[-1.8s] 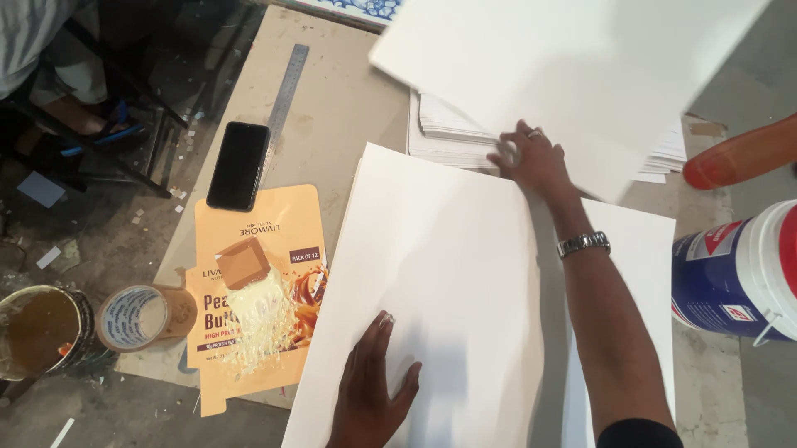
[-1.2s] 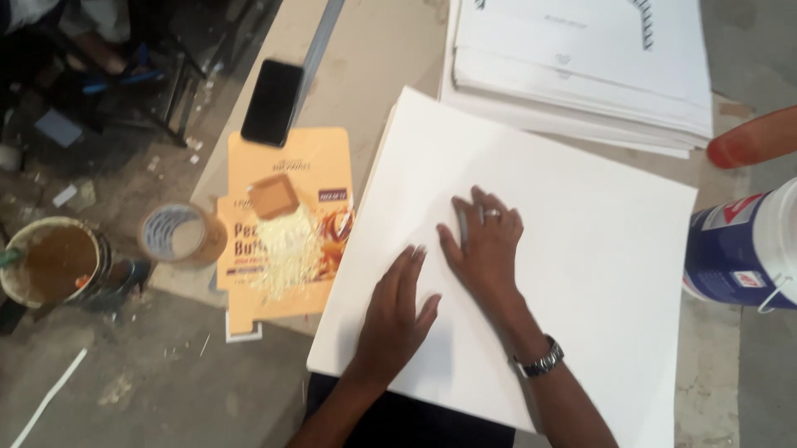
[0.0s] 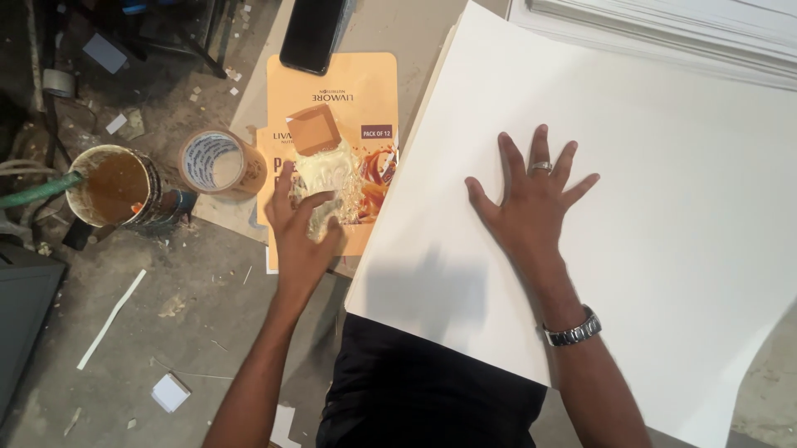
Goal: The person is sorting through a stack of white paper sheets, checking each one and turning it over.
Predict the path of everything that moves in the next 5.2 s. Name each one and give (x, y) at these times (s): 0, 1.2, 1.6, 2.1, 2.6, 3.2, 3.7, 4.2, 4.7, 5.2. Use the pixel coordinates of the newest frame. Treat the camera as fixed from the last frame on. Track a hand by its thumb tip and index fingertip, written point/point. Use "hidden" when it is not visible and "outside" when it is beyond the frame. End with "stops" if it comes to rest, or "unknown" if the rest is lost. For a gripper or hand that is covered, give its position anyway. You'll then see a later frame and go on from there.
left hand: (334, 221)/(332, 196) (444, 31)/(454, 14) (431, 35)/(445, 27) (438, 27)/(451, 26) (440, 22)/(454, 23) (405, 146)/(419, 140) (355, 290)/(367, 290) (334, 330)/(359, 314) (322, 346)/(350, 327) (353, 287)/(377, 250)
right hand: (471, 185)/(504, 141) (483, 180)/(514, 135) (484, 177)/(515, 134) (484, 178)/(515, 136) (487, 176)/(514, 138) (488, 175)/(517, 138) (489, 185)/(518, 148) (494, 191)/(526, 157) (490, 193)/(521, 157) (490, 190)/(519, 156)

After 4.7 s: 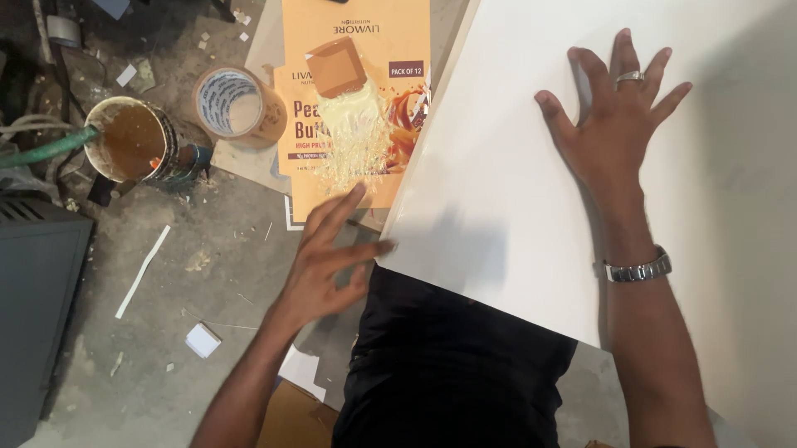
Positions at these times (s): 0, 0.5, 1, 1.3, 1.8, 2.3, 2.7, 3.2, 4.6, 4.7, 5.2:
large white paper sheet: (610, 162) (610, 162) (610, 162) (610, 162) (610, 162) (610, 162) (610, 162) (623, 157) outside outside outside
left hand: (357, 270)/(387, 247) (389, 203)/(416, 160) outside outside (432, 58)/(461, 45) (364, 252)/(390, 245) (456, 311)/(487, 259) (532, 326)/(559, 291) (467, 264)/(493, 224) (475, 259)/(488, 220) (483, 280)/(476, 225)
right hand: (538, 98)/(575, 55) (539, 94)/(573, 54) (530, 98)/(562, 52) (531, 99)/(561, 54) (533, 94)/(567, 48) (533, 102)/(568, 56) (546, 117)/(565, 86) (542, 327)/(535, 267) outside outside outside

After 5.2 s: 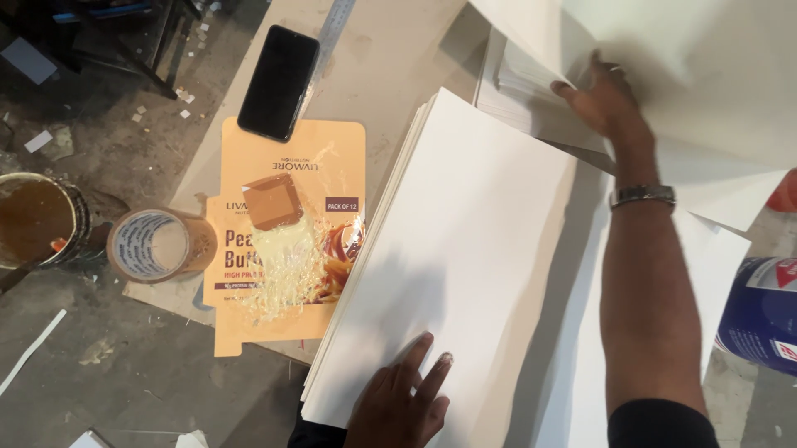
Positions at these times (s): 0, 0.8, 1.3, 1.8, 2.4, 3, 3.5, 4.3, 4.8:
large white paper sheet: (666, 81) (583, 68) (634, 60) (598, 70) (610, 72) (605, 70) (624, 69) (657, 46) (658, 52)
right hand: (554, 87)/(601, 49) (535, 106)/(557, 66) (536, 99)/(566, 67) (539, 98)/(566, 67) (543, 94)/(579, 66) (550, 88)/(570, 70) stops

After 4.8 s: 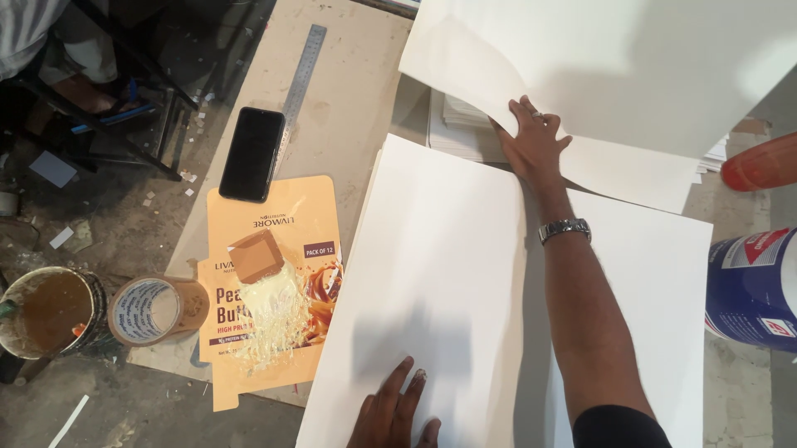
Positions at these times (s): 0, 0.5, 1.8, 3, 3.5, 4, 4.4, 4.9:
left hand: (433, 422)/(417, 376) (428, 425)/(415, 375) outside/(310, 377) outside/(303, 373) (276, 361)/(246, 327) (285, 325)/(265, 296) (260, 354)/(258, 331) (298, 285)/(314, 256)
right hand: (490, 126)/(512, 107) (525, 112)/(523, 101) (671, 195)/(669, 222) (363, 291)/(367, 269) (387, 281)/(398, 247) (390, 281)/(402, 248) (395, 274)/(409, 241) (392, 272)/(406, 237)

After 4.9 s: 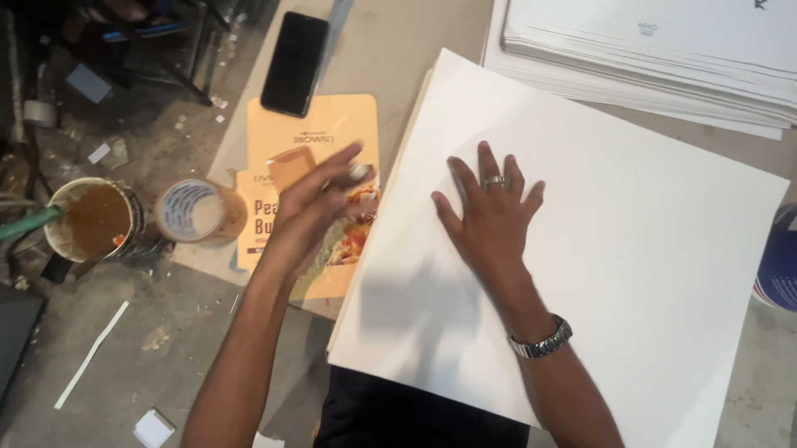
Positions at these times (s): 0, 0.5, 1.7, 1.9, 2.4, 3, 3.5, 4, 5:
left hand: (343, 200)/(359, 172) (428, 74)/(439, 54) (424, 66)/(438, 61) (415, 84)/(428, 83) (391, 170)/(406, 165) (339, 331)/(354, 326) (323, 340)/(350, 329) (305, 329)/(324, 319) (407, 114)/(424, 110)
right hand: (437, 197)/(454, 161) (438, 202)/(455, 162) (439, 203)/(457, 164) (439, 204)/(456, 165) (441, 204)/(458, 167) (448, 206)/(465, 172) (447, 210)/(465, 175) (447, 205)/(468, 167) (443, 208)/(461, 168)

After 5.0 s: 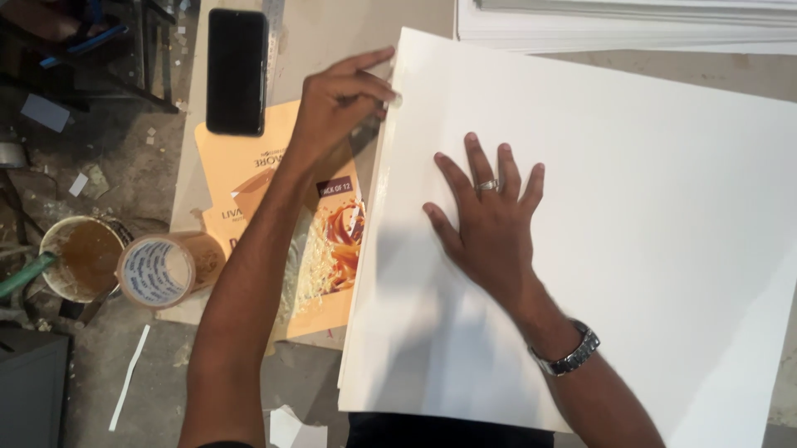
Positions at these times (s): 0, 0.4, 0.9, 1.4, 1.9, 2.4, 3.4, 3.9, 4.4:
left hand: (372, 99)/(390, 91) (360, 258)/(368, 253) (338, 425)/(340, 426) outside/(342, 444) (350, 293)/(372, 271) (360, 246)/(369, 238) (300, 433)/(311, 414) (297, 441)/(279, 394) outside/(217, 396)
right hand: (428, 206)/(442, 158) (432, 206)/(446, 158) (434, 213)/(452, 166) (428, 215)/(456, 188) (429, 273)/(450, 219) (433, 273)/(453, 224) (407, 431)/(422, 337) (413, 436)/(418, 349) (426, 421)/(423, 348)

